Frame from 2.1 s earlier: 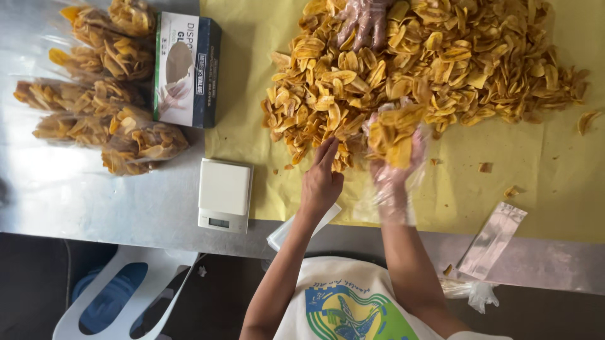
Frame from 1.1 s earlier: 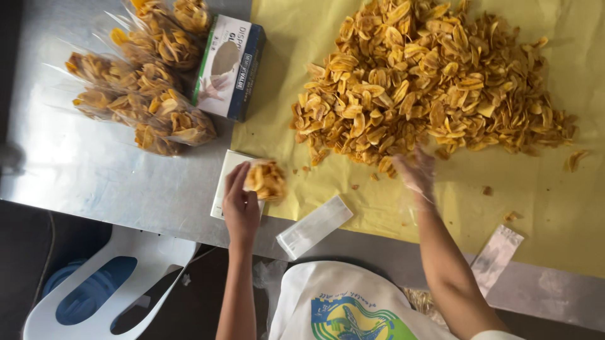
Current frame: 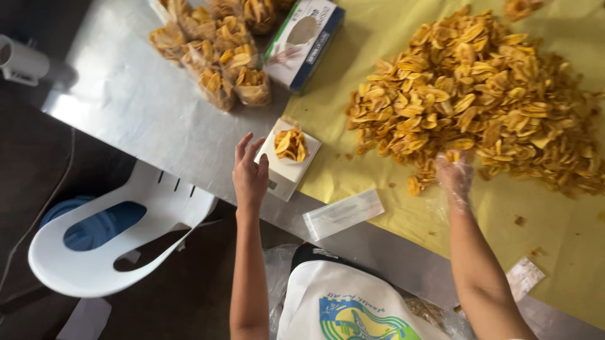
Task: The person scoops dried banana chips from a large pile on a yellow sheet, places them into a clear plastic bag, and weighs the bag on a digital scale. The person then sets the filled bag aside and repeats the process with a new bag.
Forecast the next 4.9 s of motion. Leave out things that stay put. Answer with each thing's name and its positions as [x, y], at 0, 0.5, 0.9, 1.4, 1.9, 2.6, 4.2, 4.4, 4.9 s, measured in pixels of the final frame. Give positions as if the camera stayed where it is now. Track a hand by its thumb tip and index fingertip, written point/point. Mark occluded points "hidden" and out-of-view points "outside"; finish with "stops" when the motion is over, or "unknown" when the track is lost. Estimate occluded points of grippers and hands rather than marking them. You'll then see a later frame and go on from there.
stack of empty clear plastic bags: [343, 214] [343, 214] [343, 214] [343, 214] [343, 214] [343, 214] [343, 214] [343, 214] [332, 194]
small handful of banana chips: [452, 157] [424, 169] [424, 198] [338, 127] [303, 103] [356, 105] hidden hidden hidden
left hand: [263, 156]/[261, 138] [256, 163]/[256, 148] [251, 122]/[256, 107] [238, 142]/[241, 129] [231, 160]/[230, 146] [239, 155]/[238, 143] outside [216, 45]/[226, 30] [337, 209]/[347, 186]
right hand: [439, 155]/[450, 151] [415, 165]/[416, 164] [414, 193]/[417, 193] [328, 125]/[329, 122] [293, 108]/[294, 97] [338, 107]/[340, 102] [365, 287]/[370, 284] [342, 294]/[351, 296] [326, 295]/[328, 290]

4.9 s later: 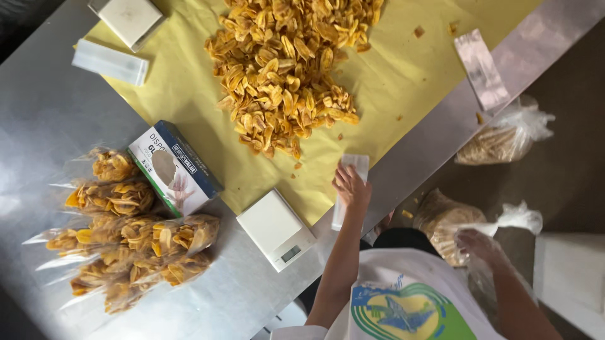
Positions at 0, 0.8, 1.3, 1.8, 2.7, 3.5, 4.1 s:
stack of empty clear plastic bags: [351, 191] [369, 198] [375, 203] [369, 197] [370, 197] [367, 197] [363, 192]
left hand: [369, 183]/[350, 166] [370, 185]/[367, 180] [378, 190]/[370, 187] [373, 187]/[372, 186] [373, 176]/[368, 171] [372, 174]/[371, 171] [380, 193]/[374, 186]
right hand: [450, 230]/[447, 224] [512, 238]/[507, 239] [506, 223]/[500, 219] [491, 209]/[482, 205] [487, 204]/[478, 199] stops

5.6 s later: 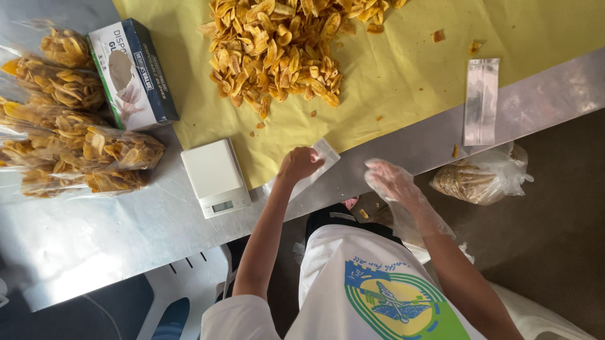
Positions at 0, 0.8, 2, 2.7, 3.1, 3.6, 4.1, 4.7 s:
clear plastic bag of banana chips: [317, 161] [346, 124] [420, 69] [388, 21] [378, 4] [383, 0] [382, 2] [375, 0]
stack of empty clear plastic bags: [302, 174] [311, 154] stops
left hand: [320, 159]/[321, 157] [371, 146]/[383, 132] [410, 111]/[422, 92] [374, 28]/[386, 18] [364, 29]/outside [374, 19]/outside [375, 29]/[363, 0] [374, 33]/outside
right hand: [375, 177]/[369, 166] [376, 160]/[372, 150] [416, 36]/[410, 40] outside outside outside outside outside

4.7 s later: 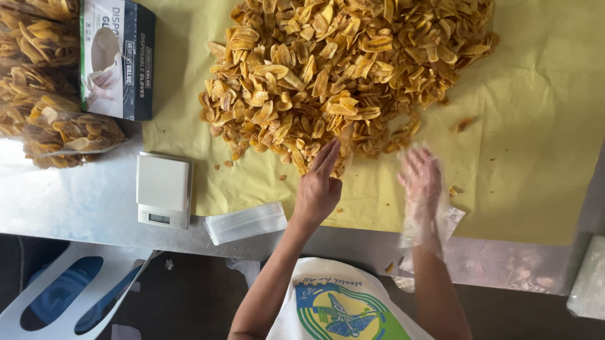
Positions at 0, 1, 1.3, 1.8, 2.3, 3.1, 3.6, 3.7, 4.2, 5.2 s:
clear plastic bag of banana chips: [344, 151] [333, 171] [336, 180] [294, 197] [239, 191] [243, 187] [212, 186] [186, 188] [148, 194] [148, 194]
handful of banana chips: hidden [391, 146] [365, 177] hidden hidden hidden hidden hidden hidden hidden
left hand: [329, 179]/[336, 143] [325, 206]/[317, 170] [328, 206]/[319, 170] [269, 230]/[266, 196] [236, 218]/[235, 193] [225, 216]/[218, 186] [187, 218]/[171, 188] [156, 220]/[138, 192] [127, 220]/[111, 205] [178, 285]/[171, 277]
right hand: [425, 165]/[417, 153] [431, 148]/[393, 118] [393, 183]/[387, 161] [409, 222]/[397, 193] [334, 188]/[368, 166] [286, 160]/[290, 147] [339, 185]/[348, 168] [394, 183]/[403, 170] [441, 160]/[466, 155] [395, 122]/[398, 118]

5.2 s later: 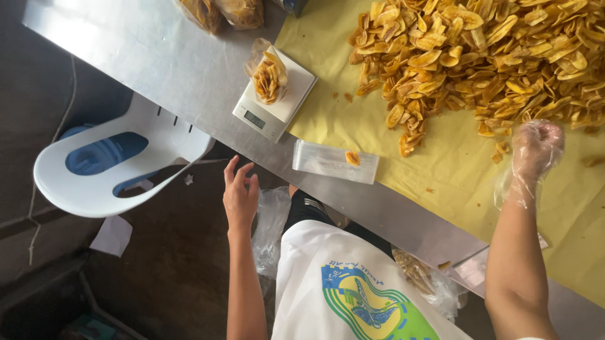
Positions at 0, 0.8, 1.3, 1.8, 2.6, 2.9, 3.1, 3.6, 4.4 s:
clear plastic bag of banana chips: [268, 76] [297, 71] [290, 55] hidden hidden hidden hidden hidden hidden
stack of empty clear plastic bags: [336, 161] [336, 161] [336, 161] [336, 161] [352, 148] [355, 171] [352, 170] [348, 172] [347, 174]
left hand: [254, 177]/[251, 166] [262, 60]/[262, 43] [249, 50]/[251, 1] unknown
right hand: [527, 129]/[534, 125] [331, 59]/[327, 55] [420, 52]/[434, 38] [401, 101]/[402, 92] [408, 145]/[393, 134] [422, 173]/[431, 166] [424, 198]/[431, 192] [425, 212]/[430, 204] [403, 221]/[409, 213]

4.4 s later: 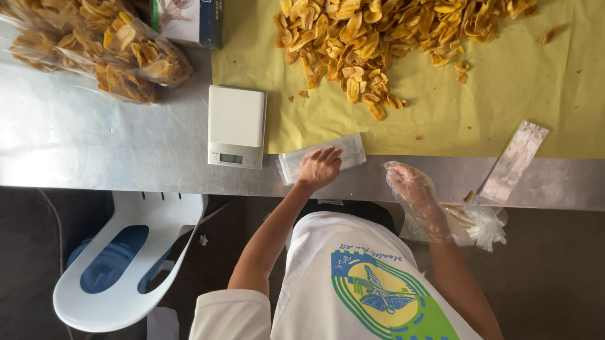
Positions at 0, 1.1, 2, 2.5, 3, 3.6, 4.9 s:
stack of empty clear plastic bags: [321, 159] [323, 158] [324, 157] [316, 147] [317, 155] [323, 153] [324, 154]
left hand: [339, 168]/[338, 161] [340, 175]/[338, 167] [336, 169]/[342, 136] [330, 154]/[336, 134] [336, 165]/[337, 148] [342, 168]/[338, 155] [349, 148]/[347, 133]
right hand: [390, 176]/[393, 166] [390, 185]/[392, 176] [389, 188]/[391, 177] [388, 190]/[389, 180] [388, 192]/[388, 184] stops

